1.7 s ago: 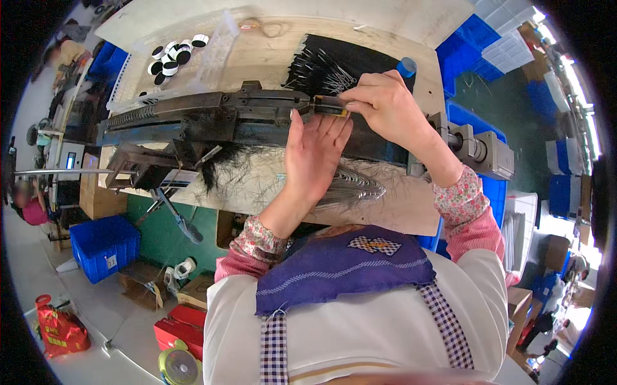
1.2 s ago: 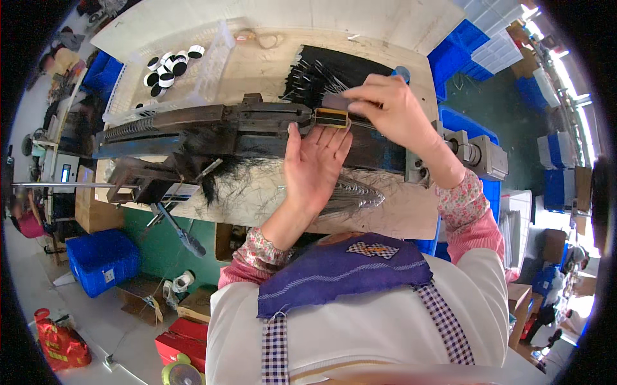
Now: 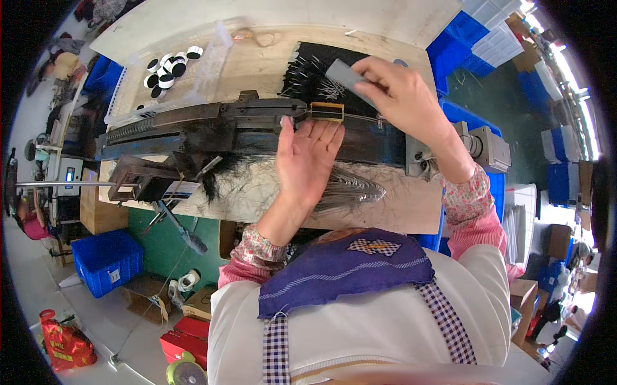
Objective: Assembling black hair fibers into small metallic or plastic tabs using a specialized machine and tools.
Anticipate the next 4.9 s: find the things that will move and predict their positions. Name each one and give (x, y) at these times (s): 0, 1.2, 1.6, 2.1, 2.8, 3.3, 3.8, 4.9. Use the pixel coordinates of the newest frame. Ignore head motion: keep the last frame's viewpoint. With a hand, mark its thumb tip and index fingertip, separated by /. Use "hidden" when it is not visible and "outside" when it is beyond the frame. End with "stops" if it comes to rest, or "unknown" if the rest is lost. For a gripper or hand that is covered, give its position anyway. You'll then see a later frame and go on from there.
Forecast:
flat gray metal plate: (347, 78) (365, 202) (407, 165) (408, 113) (360, 136) (370, 120) (326, 111) (376, 154)
small yellow slotted holder: (327, 112) (350, 140) (350, 140) (350, 140) (350, 140) (350, 140) (350, 140) (347, 132)
silver clamp handle: hidden (314, 161) (314, 161) (314, 161) (262, 141) (245, 154) (242, 149) (305, 158)
lever with blue-gray grip: (194, 242) hidden (165, 240) (191, 243) stops
wire loop with black bristles: (359, 116) (359, 116) (359, 116) (359, 116) (337, 113) hidden hidden hidden
U-shaped wire for bristles: hidden hidden hidden hidden hidden (360, 130) (329, 115) (333, 113)
left hand: (283, 117)/(326, 119) (222, 209)/(202, 190) (178, 233)/(150, 234) (298, 170)/(304, 170) (237, 155)/(245, 166) (368, 137)/(364, 138) (296, 147)/(298, 138) (200, 170)/(217, 172)
right hand: (356, 93)/(352, 83) (367, 204)/(362, 198) (391, 171)/(392, 163) (389, 117)/(385, 111) (375, 136)/(366, 126) (376, 120)/(374, 108) (325, 117)/(320, 104) (349, 130)/(354, 121)

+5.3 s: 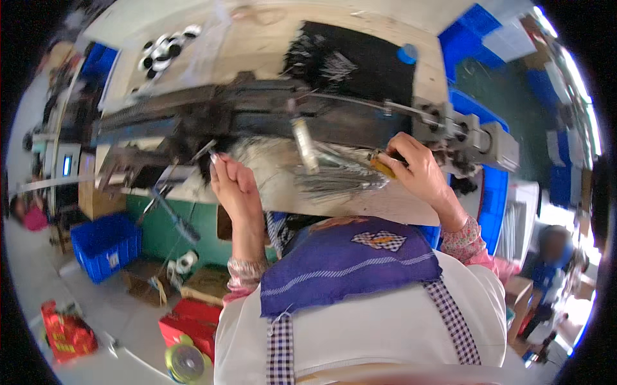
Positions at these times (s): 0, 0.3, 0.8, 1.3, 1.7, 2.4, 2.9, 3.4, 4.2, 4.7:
flat gray metal plate: (396, 157) (455, 142) (438, 102) (338, 85) (355, 69) (348, 93) (343, 89) (335, 86) (337, 88) (356, 127)
small yellow slotted holder: (382, 167) (434, 153) (415, 118) (332, 94) (343, 93) (331, 96) (332, 97) (331, 97) (333, 96) (324, 92)
left hand: (219, 152)/(227, 153) (386, 116)/(387, 133) (365, 103)/(371, 117) (341, 99)/(350, 109) (335, 98)/(355, 105) (290, 104)/(342, 92) (293, 100)/(345, 97) (292, 92)/(346, 91) (289, 99)/(339, 93) (285, 97)/(320, 106)
right hand: (386, 152)/(395, 147) (434, 137)/(437, 140) (417, 100)/(418, 92) (351, 87)/(338, 78) (350, 87)/(340, 84) (364, 97)/(358, 90) (359, 94)/(352, 87) (352, 92)/(344, 85) (353, 90)/(347, 81) (348, 111)/(351, 102)

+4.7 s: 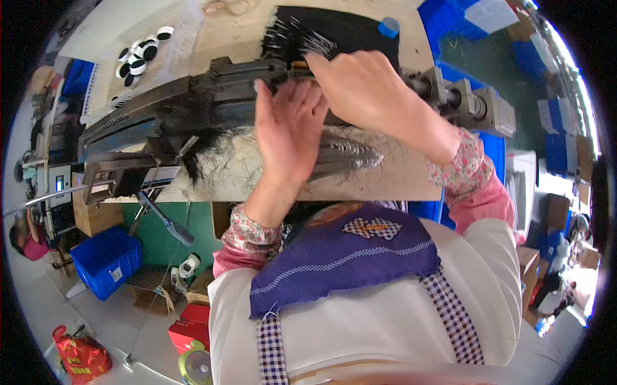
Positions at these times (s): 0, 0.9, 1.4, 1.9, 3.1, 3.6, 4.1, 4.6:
flat gray metal plate: (341, 102) (373, 161) (364, 117) (349, 65) (325, 77) (296, 68) (347, 96) (390, 126)
small yellow slotted holder: (302, 69) (342, 103) (342, 103) (342, 103) (342, 103) (342, 103) (335, 105) (377, 135)
silver clamp handle: (294, 123) (294, 123) (294, 123) (294, 123) (294, 123) (241, 114) (286, 125) (286, 125)
lever with blue-gray grip: (179, 232) (152, 218) (179, 233) stops
U-shaped wire for bristles: hidden hidden (408, 126) (308, 121) (310, 82) (315, 78) (321, 73) (321, 73)
left hand: (260, 80)/(298, 84) (168, 219)/(134, 222) (258, 192)/(224, 158) (306, 134)/(319, 145) (280, 88)/(290, 75) (242, 97)/(280, 105) (184, 156)/(201, 157) (194, 154)/(206, 151)
right hand: (329, 86)/(331, 76) (372, 163)/(366, 155) (422, 122)/(418, 115) (366, 74)/(355, 62) (327, 81)/(324, 71) (294, 78)/(295, 67) (344, 105)/(338, 94) (377, 128)/(386, 121)

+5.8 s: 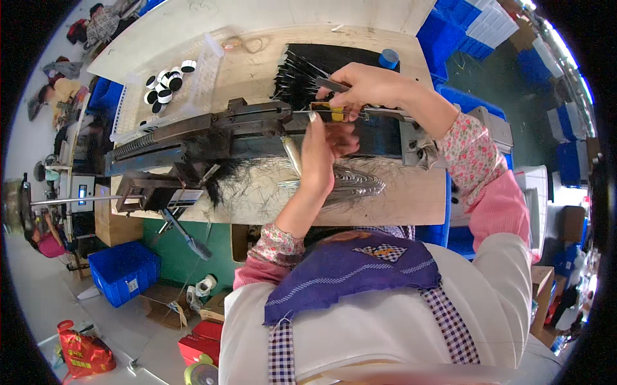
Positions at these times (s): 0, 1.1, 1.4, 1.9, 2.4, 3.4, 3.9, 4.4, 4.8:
flat gray metal plate: (331, 85) (320, 107) (311, 105) (316, 109) (337, 141) (367, 193) (423, 145) (344, 113) (338, 124)
small yellow slotted holder: (328, 111) (314, 113) (313, 113) (314, 115) (308, 109) (360, 138) stops
lever with blue-gray grip: (199, 248) (199, 248) (199, 248) (199, 248) (199, 248) (173, 236) (203, 244) stops
U-shaped wire for bristles: hidden hidden hidden hidden hidden hidden (390, 155) (313, 153) (211, 189)
left hand: (313, 115)/(338, 115) (280, 120)/(322, 109) (276, 119)/(321, 106) (271, 121)/(318, 109) (262, 120)/(306, 115) (188, 236)/(160, 230) (320, 210)/(273, 161) (325, 167)/(336, 174) (215, 195)/(226, 192)
right hand: (331, 103)/(325, 100) (341, 107)/(332, 102) (332, 106)/(325, 99) (335, 109)/(326, 103) (334, 121)/(333, 109) (378, 196)/(369, 187) (399, 148)/(399, 139) (359, 116)/(355, 110) (356, 122)/(351, 116)

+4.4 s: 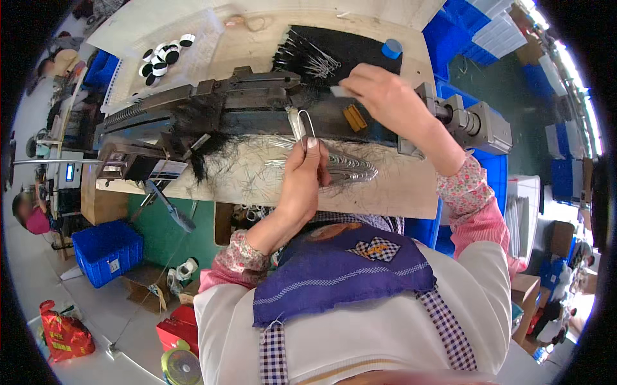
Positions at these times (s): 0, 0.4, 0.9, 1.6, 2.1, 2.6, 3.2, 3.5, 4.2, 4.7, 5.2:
flat gray metal plate: (342, 91) (335, 103) (350, 89) (303, 86) hidden hidden hidden (331, 70) (327, 70) (325, 79) (305, 89)
small yellow slotted holder: (355, 117) (355, 117) (355, 117) (355, 117) (358, 118) (374, 159) (320, 77) (320, 85) (323, 91) (314, 88) (304, 85)
silver clamp handle: (296, 123) (296, 123) (296, 123) (257, 112) (291, 129) stops
U-shaped wire for bristles: (307, 127) (195, 153) hidden hidden (329, 89) stops
left hand: (318, 145)/(328, 154) (199, 164)/(211, 161) (335, 100)/(330, 100) (253, 104)/(291, 108) (191, 157)/(210, 156) (287, 117)/(301, 130) (318, 91)/(329, 100) (313, 88)/(326, 98) (293, 87)/(337, 85) (271, 96)/(320, 87) (270, 89)/(319, 83)
right hand: (358, 96)/(354, 90) (354, 103)/(349, 96) (354, 98)/(352, 87) (311, 90)/(306, 83) (362, 121)/(364, 108) (373, 153)/(383, 146) (335, 76)/(326, 70) (329, 83)/(321, 78) (324, 83)/(313, 76) (341, 74)/(334, 69) (329, 93)/(318, 86)

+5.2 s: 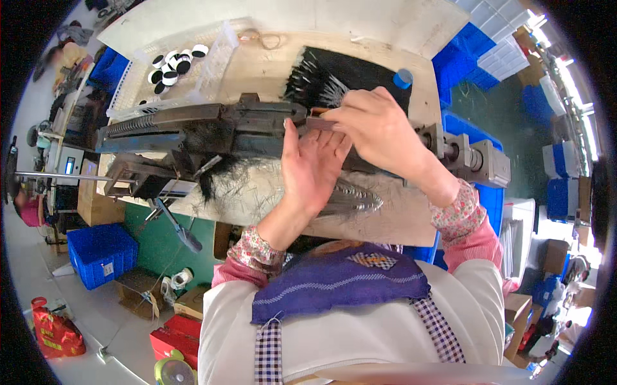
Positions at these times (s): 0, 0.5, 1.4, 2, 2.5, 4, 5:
flat gray metal plate: (321, 121) (344, 162) (369, 212) (413, 187) (406, 216) (377, 115) (318, 110)
small yellow slotted holder: (319, 116) (322, 117) (357, 147) stops
silver clamp handle: (309, 166) (309, 166) (309, 166) (309, 166) (309, 166) (309, 166) (250, 151)
lever with blue-gray grip: (189, 240) (189, 240) (170, 218) (190, 238) stops
U-shaped wire for bristles: hidden hidden hidden (381, 188) (383, 207) (363, 133) (310, 112)
left hand: (286, 118)/(334, 114) (283, 119)/(318, 129) (207, 211)/(175, 197) (252, 207)/(224, 185) (387, 226)/(390, 169) (366, 137)/(362, 140) (246, 133)/(281, 141)
right hand: (344, 127)/(334, 119) (344, 141)/(348, 124) (373, 216)/(367, 210) (408, 190)/(407, 180) (410, 213)/(409, 199) (382, 123)/(384, 115) (318, 119)/(318, 112)

